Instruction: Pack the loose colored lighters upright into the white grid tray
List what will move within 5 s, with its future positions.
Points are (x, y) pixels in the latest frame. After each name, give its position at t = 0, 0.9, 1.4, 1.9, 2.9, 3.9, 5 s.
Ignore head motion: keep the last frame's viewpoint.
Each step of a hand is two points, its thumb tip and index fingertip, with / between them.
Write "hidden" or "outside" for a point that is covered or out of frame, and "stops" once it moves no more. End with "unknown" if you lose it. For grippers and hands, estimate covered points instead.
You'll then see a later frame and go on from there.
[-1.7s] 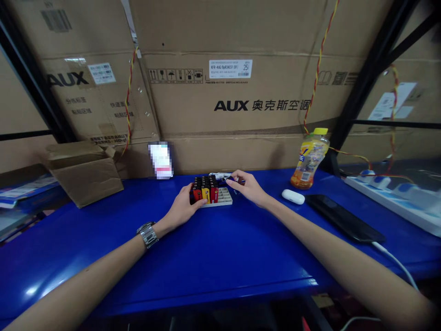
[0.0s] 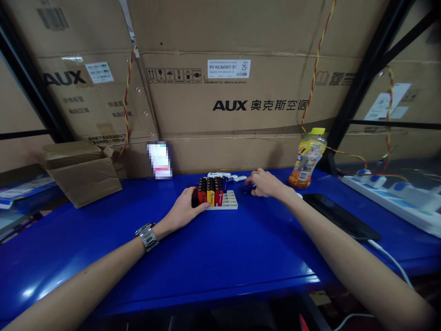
blue lighter: (247, 190) (245, 176) (247, 177) (246, 178) (226, 186) (229, 188) (229, 188)
left hand: (208, 202)/(202, 189) (208, 202)/(202, 190) (208, 202)/(202, 189) (208, 202)/(202, 189) (209, 202)/(201, 190) (214, 214)/(205, 183) (211, 207)/(199, 182)
right hand: (254, 191)/(246, 187) (243, 163)/(246, 183) (244, 160)/(245, 181) (245, 165)/(242, 180) (226, 184)/(226, 182) (235, 189)/(231, 184) (237, 180)/(235, 184)

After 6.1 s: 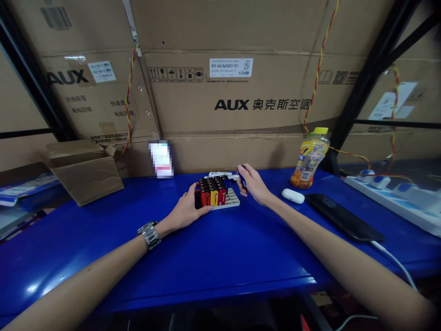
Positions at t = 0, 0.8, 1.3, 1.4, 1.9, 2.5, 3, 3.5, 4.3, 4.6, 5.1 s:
white grid tray: (219, 200) (219, 200) (219, 200) (219, 200) (214, 194) (204, 192) stops
blue lighter: (242, 179) (228, 186) (226, 185) (226, 185) (226, 185) (226, 185) (226, 185) (226, 185) hidden hidden hidden
blue lighter: hidden hidden hidden (192, 186) (179, 178) (203, 191) (204, 199) (205, 200) (219, 179) (215, 183) (210, 184)
left hand: (211, 206)/(201, 182) (208, 195)/(200, 179) (193, 188)/(196, 184) (193, 188)/(194, 186) (187, 175)/(183, 180) (205, 176)/(209, 188) (219, 195)/(207, 208) (218, 201)/(206, 208) (215, 204)/(210, 194) (212, 203)/(207, 198) (214, 204)/(210, 199)
right hand: (239, 164)/(238, 175) (228, 185)/(230, 180) (231, 194)/(231, 187) (231, 202)/(228, 185) (222, 199)/(224, 178) (223, 193)/(220, 186) (223, 195)/(218, 189) (223, 195)/(218, 189) (225, 175)/(229, 176) (219, 182)/(222, 180) (224, 180)/(219, 176)

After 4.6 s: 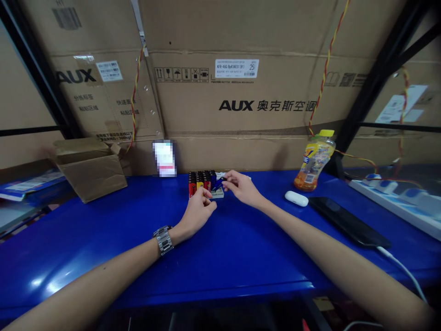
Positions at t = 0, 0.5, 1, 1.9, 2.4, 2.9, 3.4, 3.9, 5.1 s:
blue lighter: hidden hidden hidden (235, 188) (214, 190) (206, 196) (204, 199) (213, 185) (213, 185)
left hand: (215, 203)/(211, 198) (217, 204)/(213, 199) (218, 204)/(215, 202) (219, 204)/(216, 202) (218, 192)/(220, 194) (206, 180)/(208, 198) (202, 189)/(205, 205) (215, 193)/(219, 192) (209, 196)/(211, 193)
right hand: (223, 183)/(225, 181) (228, 181)/(223, 176) (228, 186)/(226, 179) (237, 192)/(236, 190) (216, 204)/(212, 203) (222, 195)/(228, 205) (222, 198)/(230, 206) (217, 189)/(224, 201) (224, 187)/(220, 184)

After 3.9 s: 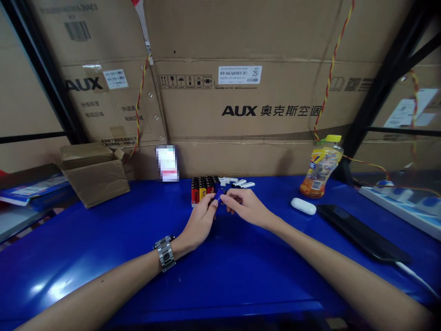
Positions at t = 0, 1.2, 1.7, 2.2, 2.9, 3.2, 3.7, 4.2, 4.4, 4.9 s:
white grid tray: (209, 198) (209, 198) (209, 198) (209, 198) (209, 198) (209, 198) (209, 198) (209, 198) (208, 201) (205, 209)
white lighter: hidden hidden hidden (226, 188) (226, 187) (228, 176) (208, 197) (204, 206) (205, 210) (207, 214)
white lighter: hidden hidden hidden (264, 194) (273, 203) stops
left hand: (219, 200)/(222, 198) (212, 203)/(214, 200) (212, 204)/(215, 202) (216, 205)/(218, 204) (217, 205)/(220, 205) (216, 200)/(220, 201) (212, 191)/(213, 197) (204, 188)/(211, 207) (205, 196)/(208, 205) (207, 198)/(207, 203)
right hand: (220, 196)/(228, 208) (228, 193)/(223, 191) (222, 182)/(219, 176) (231, 190)/(225, 183) (230, 190)/(230, 187) (230, 179)/(228, 182) (217, 204)/(217, 208) (222, 214)/(219, 207) (223, 216)/(221, 210) (225, 219)/(223, 219)

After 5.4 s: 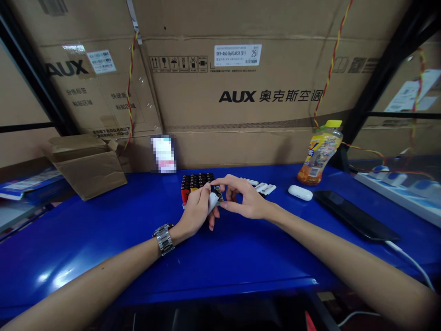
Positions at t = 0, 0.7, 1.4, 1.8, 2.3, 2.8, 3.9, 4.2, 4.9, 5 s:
white lighter: (213, 200) (229, 173) (218, 180) stops
white lighter: hidden hidden hidden (237, 186) (217, 185) (215, 192) (212, 200) (214, 198) (223, 181) (222, 184)
left hand: (214, 182)/(217, 204) (219, 186)/(216, 209) (232, 204)/(220, 216) (228, 202)/(222, 204) (222, 189)/(220, 195) (220, 198)/(223, 195) (223, 201)/(212, 208) (221, 204)/(216, 206) (229, 205)/(219, 213) (229, 206)/(219, 214)
right hand: (222, 203)/(211, 187) (235, 167)/(238, 166) (232, 172)/(225, 165) (238, 191)/(244, 189) (221, 195)/(221, 192) (237, 176)/(239, 178) (231, 184)/(230, 186) (221, 193)/(223, 197) (226, 177)/(227, 179) (223, 180)/(223, 181)

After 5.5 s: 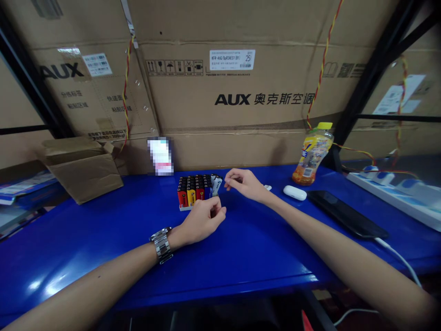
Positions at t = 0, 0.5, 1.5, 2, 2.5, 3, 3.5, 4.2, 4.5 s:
white lighter: hidden (241, 182) (218, 193) (207, 193) (205, 202) (205, 200) (212, 202) (215, 188) (215, 188)
left hand: (225, 209)/(216, 217) (226, 209)/(216, 217) (216, 192)/(218, 196) (212, 192)/(209, 195) (216, 200)/(206, 208) (218, 197)/(207, 206) (223, 205)/(219, 204) (224, 208)/(220, 214) (225, 209)/(221, 215)
right hand: (225, 181)/(226, 182) (240, 182)/(241, 179) (218, 207)/(220, 196) (221, 187)/(227, 194) (221, 191)/(228, 198) (220, 193)/(226, 199) (214, 195)/(220, 197) (222, 184)/(219, 172) (247, 186)/(241, 183)

